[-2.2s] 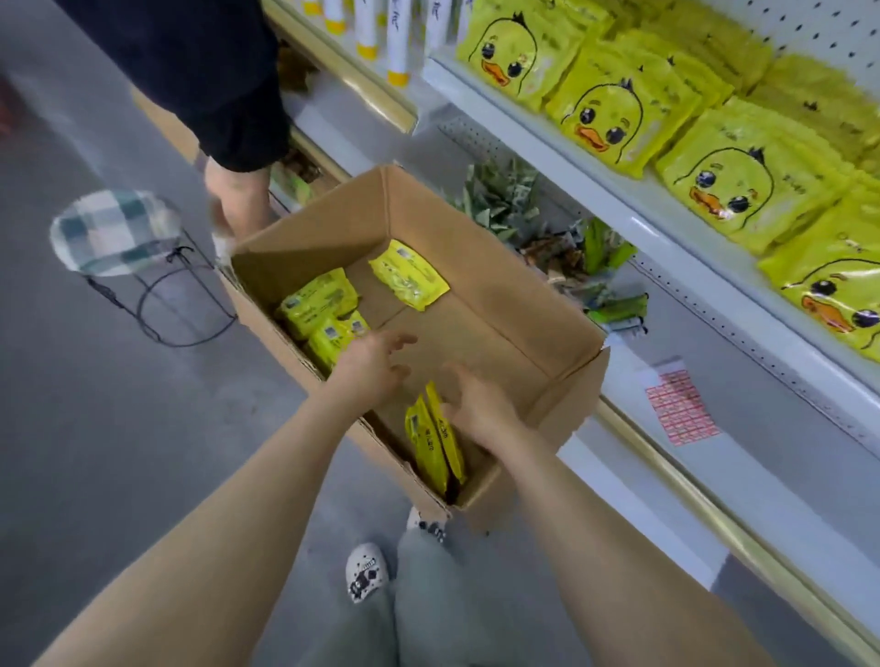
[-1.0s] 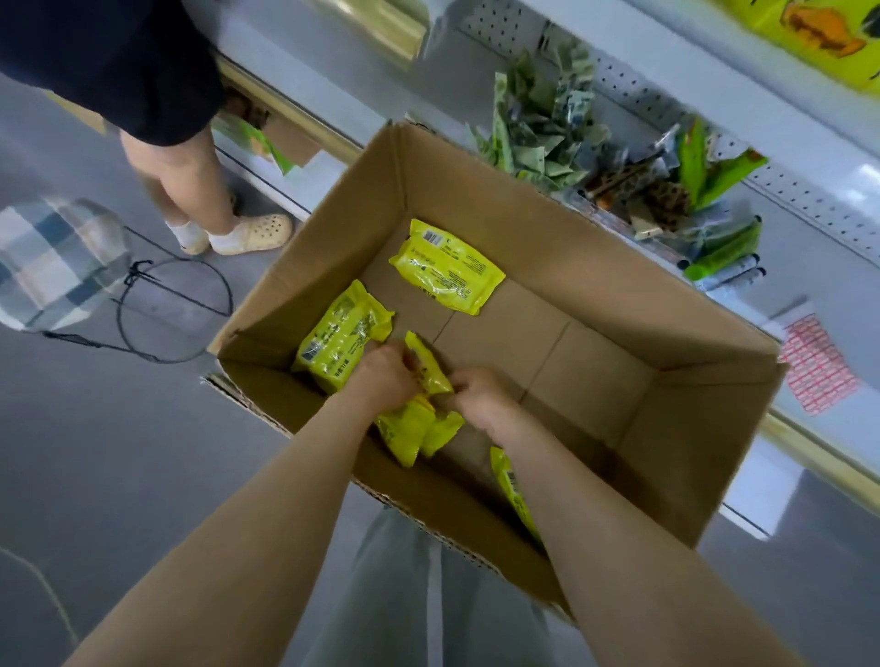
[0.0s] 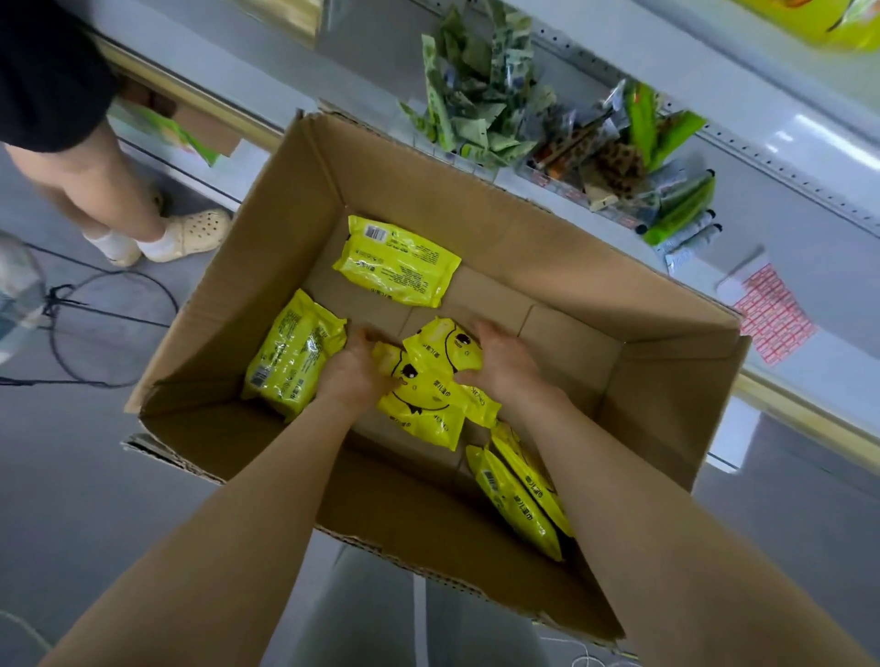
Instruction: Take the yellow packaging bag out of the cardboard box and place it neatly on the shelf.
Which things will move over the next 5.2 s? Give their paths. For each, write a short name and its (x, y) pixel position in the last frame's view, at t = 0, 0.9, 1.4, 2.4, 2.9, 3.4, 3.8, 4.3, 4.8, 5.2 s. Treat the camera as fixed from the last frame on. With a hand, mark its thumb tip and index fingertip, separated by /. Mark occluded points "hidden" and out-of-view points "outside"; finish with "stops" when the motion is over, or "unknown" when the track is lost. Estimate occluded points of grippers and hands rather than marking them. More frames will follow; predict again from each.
yellow duck-print packet: (417, 400) (423, 365) (425, 377) (829, 496) outside outside outside outside outside outside
yellow duck-print packet: (452, 363) (488, 383) (512, 385) outside outside hidden hidden outside outside outside
left hand: (399, 381)/(375, 338) (422, 375)/(398, 305) (410, 385)/(409, 322) (789, 501)/outside outside outside outside outside outside outside
right hand: (456, 377)/(474, 326) (502, 362)/(526, 328) (503, 385)/(538, 341) outside outside outside outside outside outside outside

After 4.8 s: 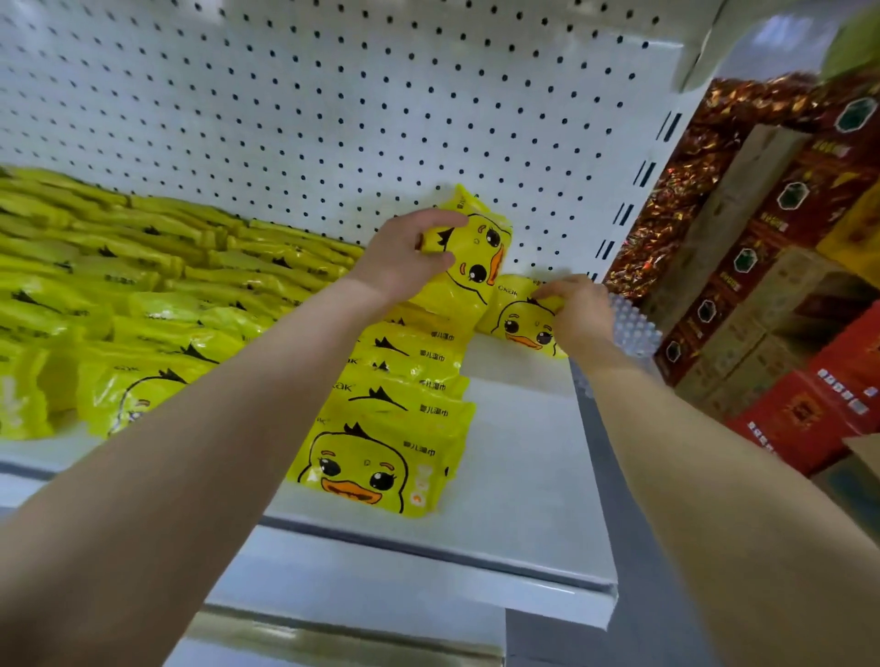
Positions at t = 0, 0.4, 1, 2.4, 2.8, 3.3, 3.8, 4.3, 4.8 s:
yellow duck-print packet: (465, 254) (529, 280) (546, 333) (530, 332) stops
yellow duck-print packet: (527, 318) (543, 306) (543, 306) (543, 306) hidden hidden hidden hidden hidden
left hand: (452, 253)/(466, 215) (502, 278)/(541, 255) (533, 352)/(551, 307) (286, 286)/(292, 225) outside outside outside outside outside
right hand: (577, 319)/(537, 295) (563, 255)/(553, 239) (578, 335)/(582, 327) (363, 308)/(352, 263) outside outside outside outside outside

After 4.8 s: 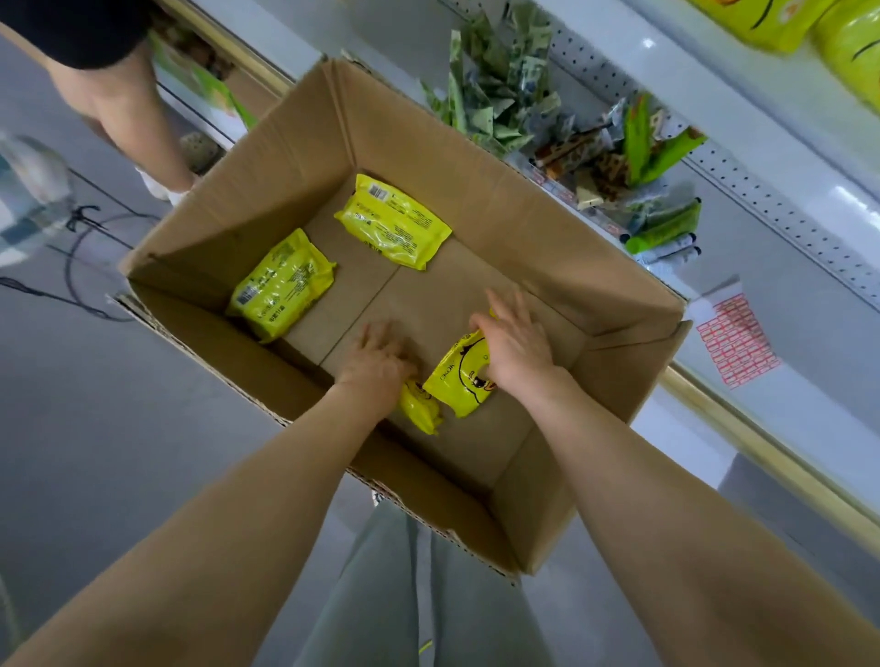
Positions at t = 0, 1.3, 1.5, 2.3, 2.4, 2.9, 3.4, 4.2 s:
yellow duck-print packet: (417, 403) (436, 358) (441, 366) (515, 376) (559, 377) outside outside outside
yellow duck-print packet: (465, 371) (509, 358) (507, 359) (686, 422) (753, 456) outside hidden outside
left hand: (391, 372)/(419, 353) (416, 368)/(433, 340) (419, 369)/(432, 337) (474, 382)/(503, 334) (514, 382)/(547, 325) outside outside outside
right hand: (489, 366)/(474, 330) (513, 387)/(516, 329) (508, 388)/(514, 332) (623, 412)/(653, 333) (662, 425)/(703, 343) outside outside outside

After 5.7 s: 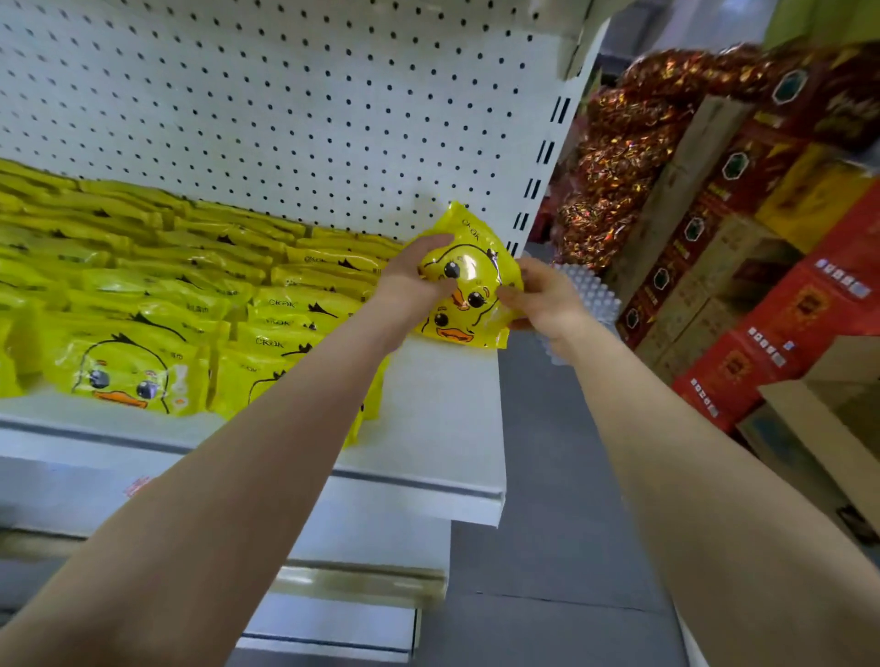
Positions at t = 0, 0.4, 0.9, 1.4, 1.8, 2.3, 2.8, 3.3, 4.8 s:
yellow duck-print packet: (467, 268) (460, 334) (454, 329) stops
left hand: (452, 282)/(453, 236) (460, 357)/(440, 315) (448, 368)/(433, 314) (450, 319)/(441, 269) (99, 324)/(118, 280) outside outside outside outside
right hand: (497, 295)/(495, 277) (498, 334)/(480, 304) (515, 322)/(490, 305) (499, 299)/(480, 260) (229, 301)/(196, 254) outside outside outside outside

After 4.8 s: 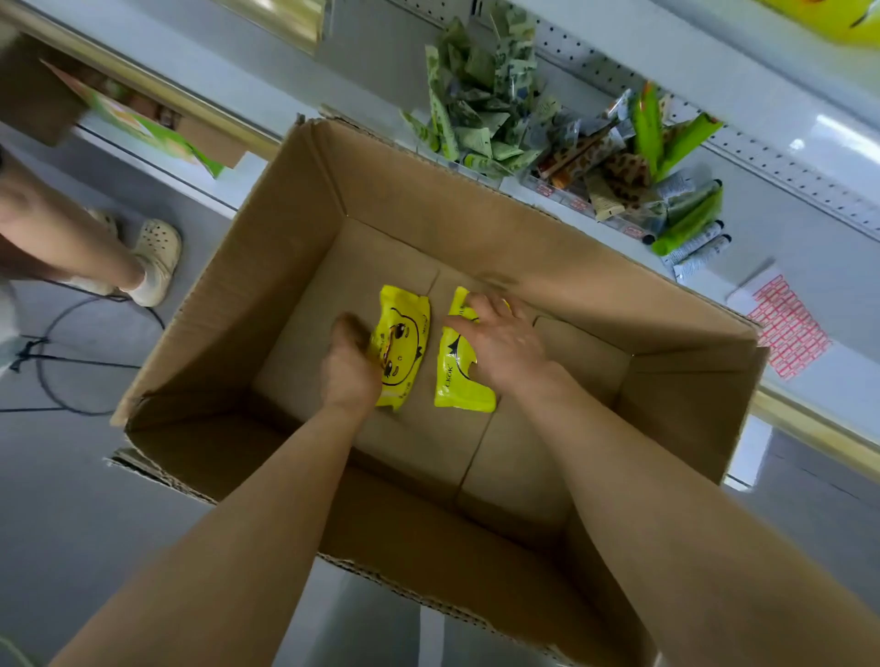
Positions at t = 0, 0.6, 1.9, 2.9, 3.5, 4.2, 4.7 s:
yellow duck-print packet: (397, 345) (413, 394) outside outside hidden outside outside
yellow duck-print packet: (466, 352) (490, 393) outside outside outside outside outside
left hand: (366, 352)/(352, 321) (407, 383)/(386, 322) outside unknown
right hand: (475, 363)/(447, 315) (489, 431)/(526, 365) outside outside outside outside outside

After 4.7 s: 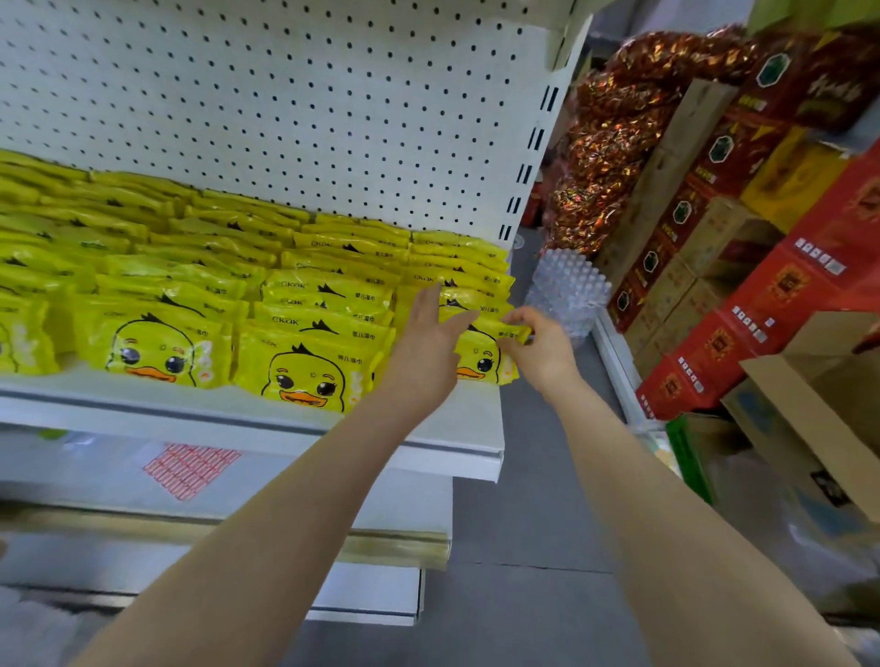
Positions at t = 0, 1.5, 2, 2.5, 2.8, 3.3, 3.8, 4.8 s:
yellow duck-print packet: (481, 349) (453, 310) stops
yellow duck-print packet: (305, 373) (305, 373) (327, 377) (465, 362) (442, 355) (449, 349) (454, 330) (454, 325)
left hand: (451, 352)/(472, 304) (305, 402)/(332, 353) (315, 399)/(297, 316) (358, 393)/(395, 347) (347, 388)/(392, 335) (344, 389)/(351, 325) (358, 358)/(359, 304) (354, 357)/(321, 266)
right hand: (499, 340)/(499, 323) (365, 356)/(372, 337) (371, 376)/(375, 355) (521, 366)/(507, 344) (497, 351)/(490, 324) (418, 375)/(437, 339) (428, 357)/(445, 329) (348, 254)/(353, 237)

